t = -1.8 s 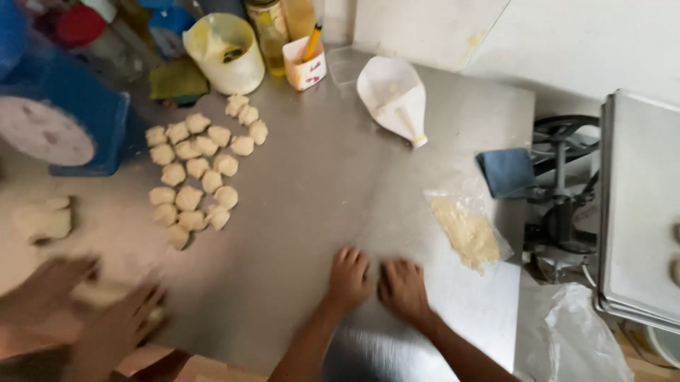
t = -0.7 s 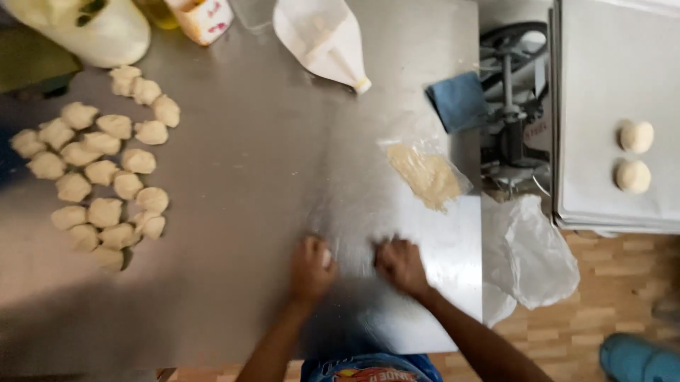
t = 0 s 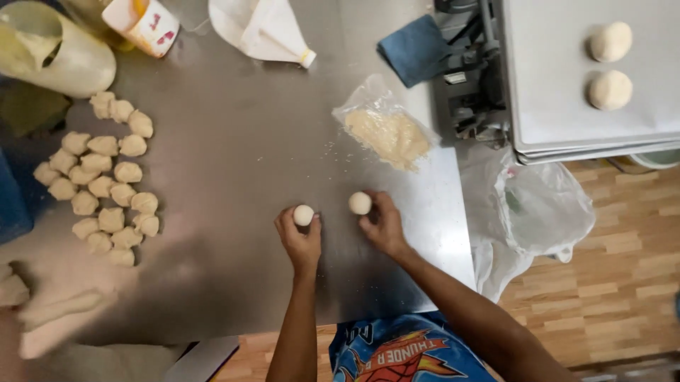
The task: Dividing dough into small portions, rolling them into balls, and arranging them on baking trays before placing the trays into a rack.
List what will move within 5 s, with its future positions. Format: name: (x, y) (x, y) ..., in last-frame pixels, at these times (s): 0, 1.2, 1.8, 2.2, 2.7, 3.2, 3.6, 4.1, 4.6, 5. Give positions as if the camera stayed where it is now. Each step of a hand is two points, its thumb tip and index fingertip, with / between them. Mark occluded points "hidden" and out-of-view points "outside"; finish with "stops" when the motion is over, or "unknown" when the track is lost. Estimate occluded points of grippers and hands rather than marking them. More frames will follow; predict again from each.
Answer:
dough ball: (304, 215) (346, 225) (334, 220) (347, 222) (364, 224) (552, 97) (563, 90) (573, 94) stops
dough ball: (360, 203) (418, 222) (417, 224) (415, 226) (609, 188) (662, 88) stops
left hand: (316, 217)/(298, 209) (359, 236)/(337, 214) (366, 176)/(350, 158) (354, 226)/(350, 210) (377, 228)/(366, 221) (581, 95)/(554, 95) (596, 86)/(572, 81) (652, 115)/(649, 74) (627, 114)/(622, 81) (349, 180)/(352, 173)
right hand: (361, 217)/(366, 192) (414, 238)/(433, 211) (386, 184)/(387, 170) (419, 239)/(418, 214) (625, 199)/(631, 174) outside/(668, 69) (678, 85)/(663, 64) outside outside (504, 216)/(494, 217)

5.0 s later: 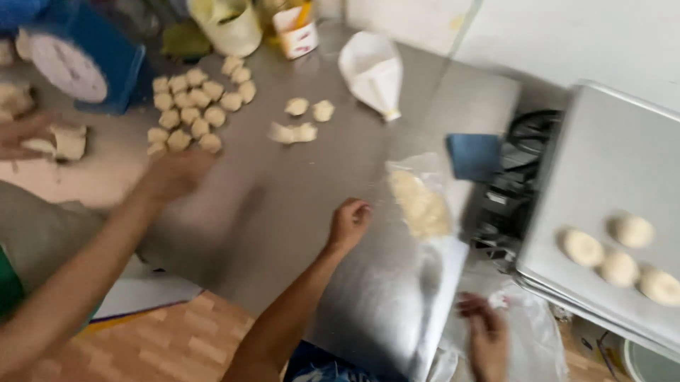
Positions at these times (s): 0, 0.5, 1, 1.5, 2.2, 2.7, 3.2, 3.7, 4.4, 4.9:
dough ball: (232, 101) (229, 98) (253, 108) (309, 237) (325, 248) (314, 267) (313, 263) (315, 258) (329, 255) (339, 252)
dough ball: (246, 90) (246, 90) (253, 114) hidden hidden hidden hidden hidden hidden (388, 273)
left hand: (367, 208)/(372, 205) (236, 106)/(220, 88) (237, 107)/(232, 96) (314, 232)/(295, 229) (328, 243)/(323, 238) (315, 262)/(314, 252) (318, 255)/(317, 248) (322, 253)/(320, 244) (355, 245)/(356, 239) (347, 260)/(346, 234)
right hand: (473, 308)/(465, 304) (302, 207)/(294, 199) (314, 235)/(318, 225) (367, 260)/(370, 254) (374, 263)/(378, 256) (380, 284)/(382, 269) (384, 282)/(384, 288) (373, 280)/(379, 279) (367, 253)/(370, 254) (373, 270)/(395, 261)

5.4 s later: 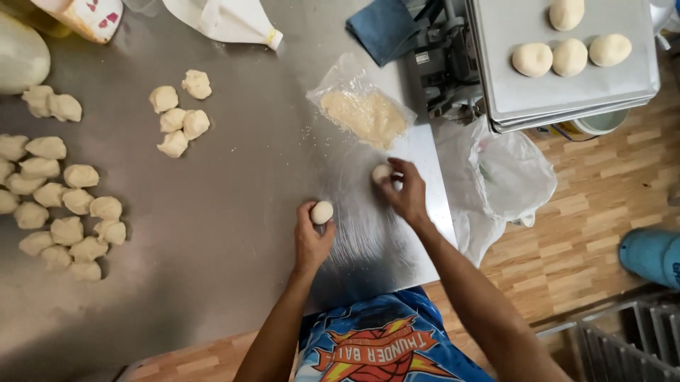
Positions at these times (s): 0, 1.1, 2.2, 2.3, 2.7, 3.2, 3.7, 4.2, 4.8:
dough ball: (322, 212) (336, 220) (343, 218) (340, 217) (423, 164) (533, 14) (536, 15) stops
dough ball: (382, 174) (386, 218) (391, 222) (392, 229) (507, 194) outside (605, 10) stops
left hand: (332, 222)/(315, 203) (343, 230)/(333, 212) (335, 201)/(341, 191) (344, 226)/(337, 202) (429, 171)/(420, 154) (542, 11)/outside (609, 10)/outside (613, 43)/(595, 11) (385, 203)/(387, 216)
right hand: (381, 181)/(388, 162) (392, 234)/(386, 216) (394, 221)/(391, 209) (391, 237)/(392, 232) (506, 204)/(512, 187) outside outside (632, 23)/outside (559, 157)/(547, 165)

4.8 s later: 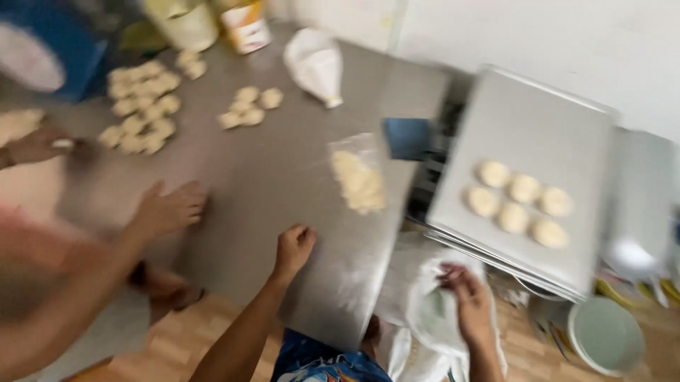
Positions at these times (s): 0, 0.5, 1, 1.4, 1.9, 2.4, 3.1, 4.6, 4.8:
dough ball: hidden hidden hidden (197, 180) (233, 201) (344, 191) (294, 217) (497, 133) (529, 105)
dough ball: hidden hidden (213, 156) (227, 158) (307, 200) (355, 200) (345, 235) (574, 202) (605, 145)
left hand: (314, 229)/(310, 240) (223, 135)/(224, 129) (186, 142)/(179, 130) (201, 179)/(188, 170) (238, 193)/(231, 188) (338, 196)/(346, 179) (296, 221)/(301, 196) (502, 130)/(502, 120) (536, 99)/(535, 92)
right hand: (454, 274)/(444, 277) (293, 233)/(291, 229) (282, 220)/(282, 213) (229, 166)/(241, 155) (301, 200)/(311, 194) (346, 210)/(356, 193) (338, 242)/(359, 228) (577, 198)/(577, 193) (603, 147)/(613, 140)

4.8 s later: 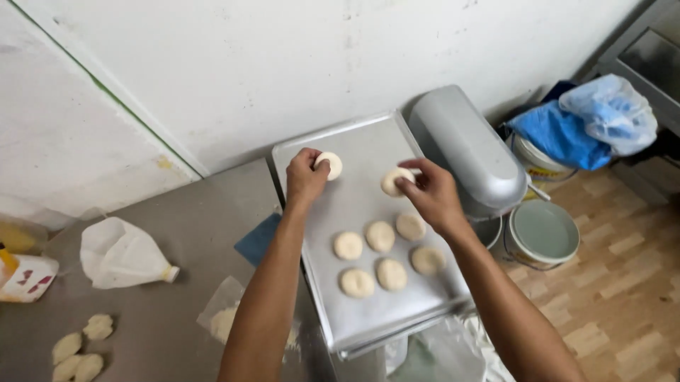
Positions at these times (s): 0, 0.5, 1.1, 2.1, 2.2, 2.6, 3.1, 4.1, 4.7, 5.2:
dough ball: (328, 166) (355, 179) (361, 184) (357, 189) stops
dough ball: (397, 181) (347, 141) (346, 141) (349, 159) stops
dough ball: hidden hidden hidden hidden outside outside outside (190, 359) outside outside
left hand: (326, 163)/(321, 157) (354, 175)/(343, 167) (355, 180)/(342, 166) (259, 265)/(272, 266) (228, 337)/(247, 332) outside outside (198, 367)/(190, 354) outside outside/(211, 380)
right hand: (398, 181)/(401, 168) (349, 135)/(344, 126) (346, 135)/(344, 128) (337, 171)/(341, 141) (345, 181)/(346, 157) (271, 191)/(265, 168) outside outside outside outside/(233, 376)

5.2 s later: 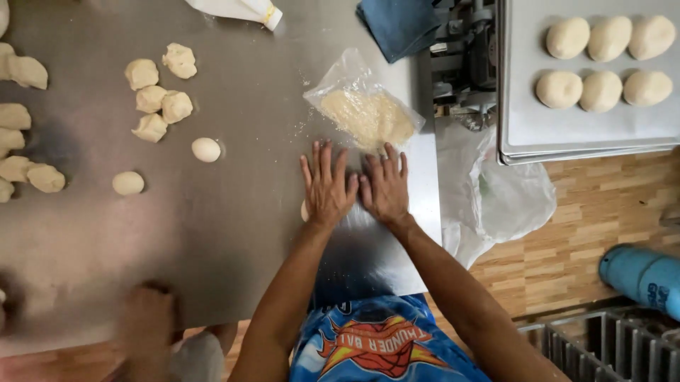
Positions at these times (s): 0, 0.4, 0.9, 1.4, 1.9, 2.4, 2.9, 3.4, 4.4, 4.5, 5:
dough ball: (307, 210) (326, 209) (425, 141) outside outside outside outside outside hidden hidden hidden
dough ball: (397, 206) (399, 205) (503, 209) outside outside outside outside outside outside hidden hidden
dough ball: (206, 150) (206, 150) (206, 150) (206, 150) (206, 150) (206, 150) (206, 150) (216, 150) (340, 169) (338, 183) (332, 199)
dough ball: hidden hidden hidden hidden hidden hidden (294, 194) (329, 197) (397, 203) (397, 213) (403, 213)
left hand: (354, 173)/(341, 150) (317, 178)/(322, 173) (416, 148)/(406, 136) outside outside outside (271, 177)/(270, 173) (226, 151)/(209, 151) (330, 161)/(341, 151) (325, 171)/(338, 163) (328, 174)/(323, 159)
right hand: (360, 174)/(366, 151) (417, 178)/(410, 160) (494, 215)/(500, 197) outside outside outside outside (267, 199)/(266, 186) (402, 200)/(401, 187) (402, 207)/(395, 198) (429, 172)/(429, 156)

